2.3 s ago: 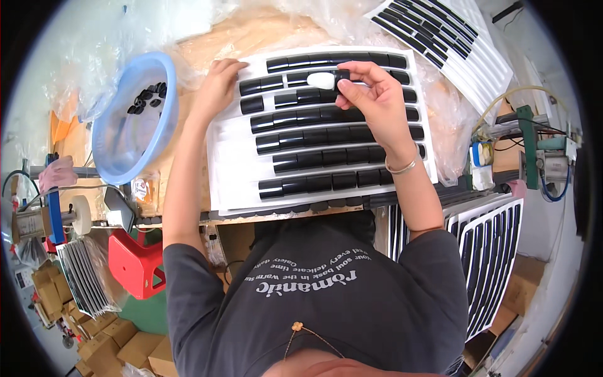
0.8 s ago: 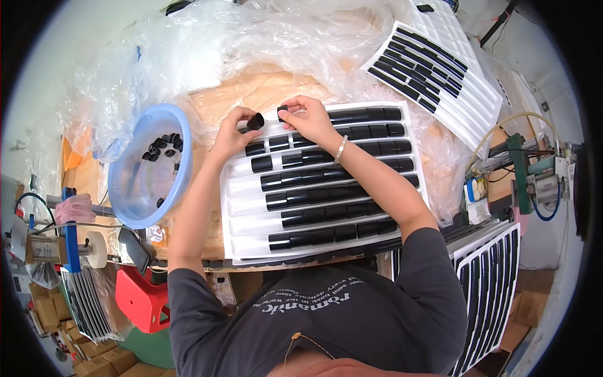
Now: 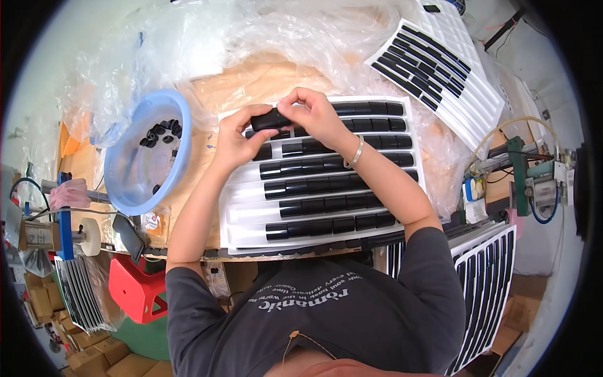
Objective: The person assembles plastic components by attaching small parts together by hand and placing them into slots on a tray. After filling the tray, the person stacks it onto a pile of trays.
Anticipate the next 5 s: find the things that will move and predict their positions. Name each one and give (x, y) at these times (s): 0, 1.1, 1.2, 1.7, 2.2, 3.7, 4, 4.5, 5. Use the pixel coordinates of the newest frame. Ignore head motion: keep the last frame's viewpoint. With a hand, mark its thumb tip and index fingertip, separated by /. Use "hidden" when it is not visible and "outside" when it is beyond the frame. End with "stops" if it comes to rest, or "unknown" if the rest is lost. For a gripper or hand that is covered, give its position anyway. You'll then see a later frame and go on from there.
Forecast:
white slotted tray of black parts: (318, 172) (318, 172) (318, 172) (318, 172) (318, 172) (314, 169) (314, 169) (299, 178) (305, 179)
glossy black plastic cap: (268, 120) hidden hidden (218, 135) stops
left hand: (274, 133)/(270, 111) (265, 105)/(264, 97) (257, 104)/(256, 98) (222, 112)/(216, 114) (230, 168)/(224, 148) (213, 212)/(208, 212) (213, 215)/(209, 204) (205, 237)/(201, 219) (168, 201)/(156, 186)
right hand: (281, 101)/(276, 105) (309, 69)/(299, 51) (314, 64)/(307, 43) (330, 84)/(329, 68) (349, 80)/(347, 55) (409, 189)/(415, 191) (408, 184)/(415, 180) (399, 195)/(412, 182) (353, 196)/(351, 170)

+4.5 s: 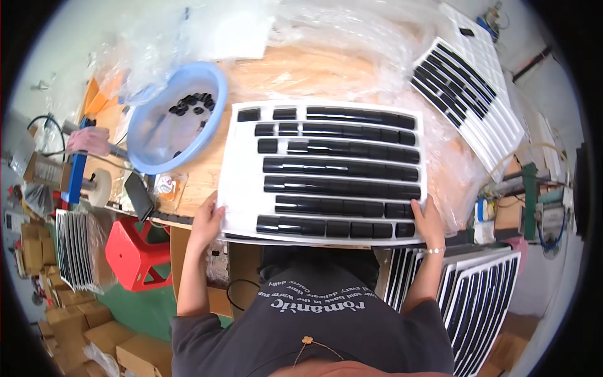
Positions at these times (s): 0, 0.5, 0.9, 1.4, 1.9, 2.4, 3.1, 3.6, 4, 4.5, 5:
clear plastic sheet: (320, 58) (320, 58) (320, 58) (320, 58) (332, 62) (319, 54) (326, 57) (321, 51) (350, 61) (326, 57) (337, 68)
left hand: (221, 207)/(220, 189) (194, 161)/(185, 144) (201, 133)/(202, 123) (293, 104)/(299, 94) (316, 99)/(313, 86) (269, 52)/(270, 50) (318, 73)/(320, 57) (341, 82)/(334, 58) (293, 94)/(294, 74) (261, 79)/(258, 70) (223, 110)/(220, 92)
right hand: (416, 201)/(429, 193) (377, 188)/(379, 163) (355, 203)/(354, 180) (362, 259)/(356, 244) (365, 245)/(377, 222) (368, 229)/(377, 210) (332, 68)/(335, 63) (336, 73)/(348, 44) (368, 82)/(369, 62) (364, 77)/(386, 47) (343, 130)/(341, 116)

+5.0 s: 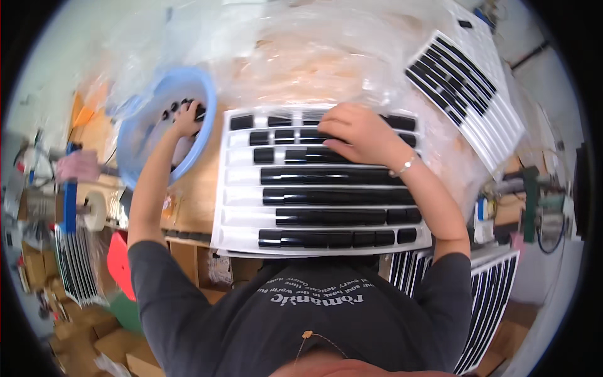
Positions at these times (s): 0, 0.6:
left hand: (200, 121)/(195, 103) (175, 119)/(174, 110)
right hand: (328, 140)/(324, 125) (424, 117)/(422, 113)

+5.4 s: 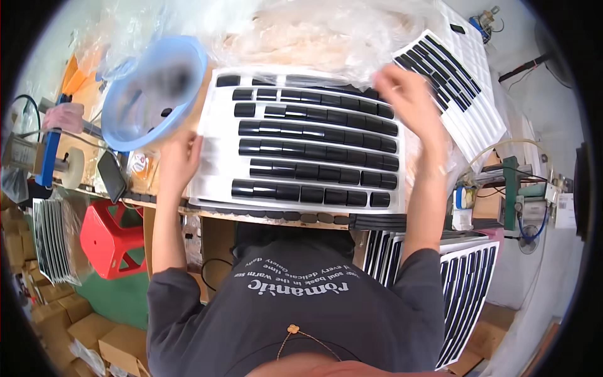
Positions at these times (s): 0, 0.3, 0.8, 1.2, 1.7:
left hand: (200, 135)/(196, 137) (224, 84)/(237, 78) (225, 88)/(234, 73) (225, 85)/(233, 72) (229, 86)/(232, 76)
right hand: (386, 70)/(388, 63) (350, 53)/(352, 32) (270, 81)/(270, 76) (263, 83)/(265, 77) (262, 88)/(261, 78)

